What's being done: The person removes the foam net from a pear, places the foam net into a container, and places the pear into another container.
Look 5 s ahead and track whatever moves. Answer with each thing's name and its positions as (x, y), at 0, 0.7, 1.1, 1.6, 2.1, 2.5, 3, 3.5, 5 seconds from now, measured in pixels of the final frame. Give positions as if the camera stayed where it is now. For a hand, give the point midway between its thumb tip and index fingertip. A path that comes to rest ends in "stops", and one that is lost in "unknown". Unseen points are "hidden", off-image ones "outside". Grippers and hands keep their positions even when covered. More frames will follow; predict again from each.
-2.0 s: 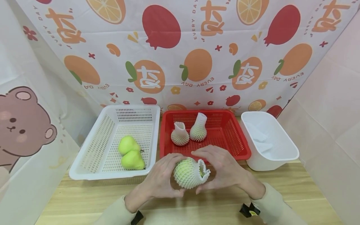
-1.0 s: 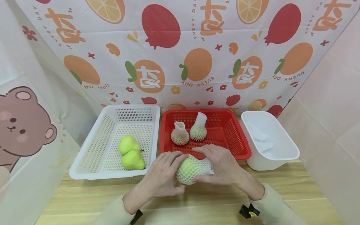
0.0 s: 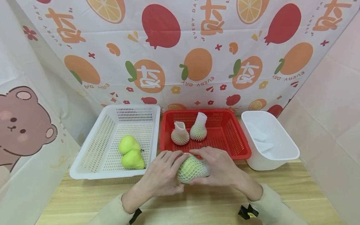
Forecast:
green pear: (191, 170) (193, 169) (196, 168) (194, 170) (193, 172) (190, 172) (187, 172) (174, 168) (134, 157)
white foam net: (193, 170) (196, 170) (198, 169) (197, 170) (195, 173) (193, 174) (197, 172) (207, 169) (266, 138)
left hand: (176, 169) (179, 171) (175, 170) (174, 171) (175, 173) (176, 175) (173, 173) (159, 169) (117, 157)
right hand: (180, 169) (181, 170) (183, 170) (182, 171) (180, 173) (177, 175) (181, 175) (195, 170) (258, 138)

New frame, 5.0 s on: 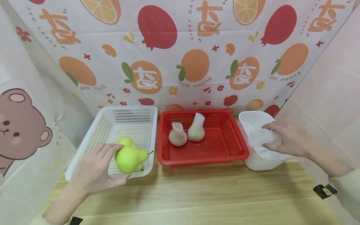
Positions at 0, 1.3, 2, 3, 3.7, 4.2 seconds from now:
green pear: (131, 159) (99, 156) (103, 156) (110, 160) (106, 159) (106, 159)
white foam net: (263, 138) (268, 145) hidden hidden hidden hidden
left hand: (114, 160) (85, 159) (88, 157) (96, 162) (98, 158) (109, 154)
right hand: (255, 139) (258, 145) (246, 147) (233, 154) (219, 148) (210, 139)

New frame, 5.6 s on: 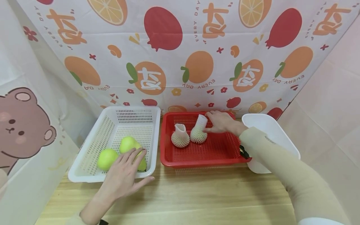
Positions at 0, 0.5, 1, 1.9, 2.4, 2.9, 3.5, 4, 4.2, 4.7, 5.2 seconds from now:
green pear: (199, 134) (198, 134) (198, 134) (194, 134) (193, 133) (193, 133) (199, 130) (200, 131) (201, 130) (206, 129) (210, 138)
white foam net: (199, 130) (199, 130) (198, 130) (193, 129) (190, 130) (190, 130) (196, 128) (196, 128) (198, 128) (203, 127) (208, 135)
right hand: (195, 123) (194, 125) (193, 130) (185, 132) (183, 134) (183, 133) (191, 130) (192, 131) (193, 131) (197, 130) (201, 137)

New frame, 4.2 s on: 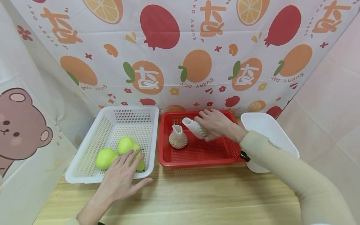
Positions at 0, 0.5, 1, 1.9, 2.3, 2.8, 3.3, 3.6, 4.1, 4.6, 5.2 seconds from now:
green pear: (200, 130) (204, 129) (208, 138) (211, 169) (208, 185) (207, 192) (207, 194) (207, 195) (207, 196) (204, 193) (197, 186)
white foam net: (196, 128) (201, 127) (206, 135) (210, 166) (207, 182) (206, 190) (205, 192) (204, 193) (204, 193) (204, 189) (199, 184)
left hand: (139, 167) (139, 167) (139, 167) (139, 169) (140, 170) (142, 172) (143, 172) (143, 173) (143, 173) (147, 174) (161, 180)
right hand: (191, 130) (195, 129) (200, 137) (202, 169) (199, 184) (198, 191) (197, 193) (197, 194) (197, 195) (196, 193) (190, 187)

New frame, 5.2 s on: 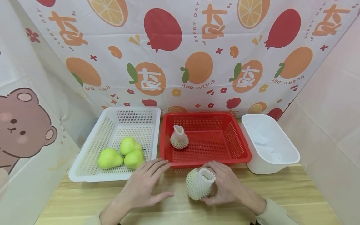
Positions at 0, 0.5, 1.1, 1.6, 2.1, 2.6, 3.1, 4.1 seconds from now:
green pear: (198, 186) (194, 181) (190, 180) (189, 181) (188, 180) (187, 178) (189, 176) (191, 177)
white foam net: (200, 184) (198, 181) (194, 180) stops
left hand: (162, 178) (172, 182) (179, 180) stops
right hand: (191, 187) (187, 183) (182, 180) (181, 181) (183, 182) (189, 180) (185, 178) (181, 177)

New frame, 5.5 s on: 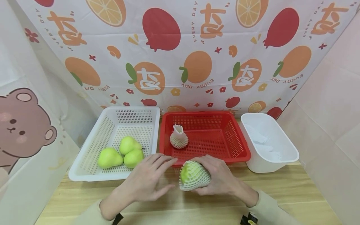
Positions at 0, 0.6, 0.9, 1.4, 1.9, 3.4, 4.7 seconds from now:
green pear: (194, 175) (192, 177) (191, 178) (190, 177) (188, 177) (175, 173) (171, 174)
white foam net: (196, 176) (194, 179) (193, 179) (192, 179) (191, 181) (214, 170) (256, 133)
left hand: (167, 174) (172, 179) (173, 178) (174, 178) (175, 181) (160, 174) (156, 175)
right hand: (182, 176) (180, 179) (179, 180) (177, 179) (176, 180) (205, 172) (248, 135)

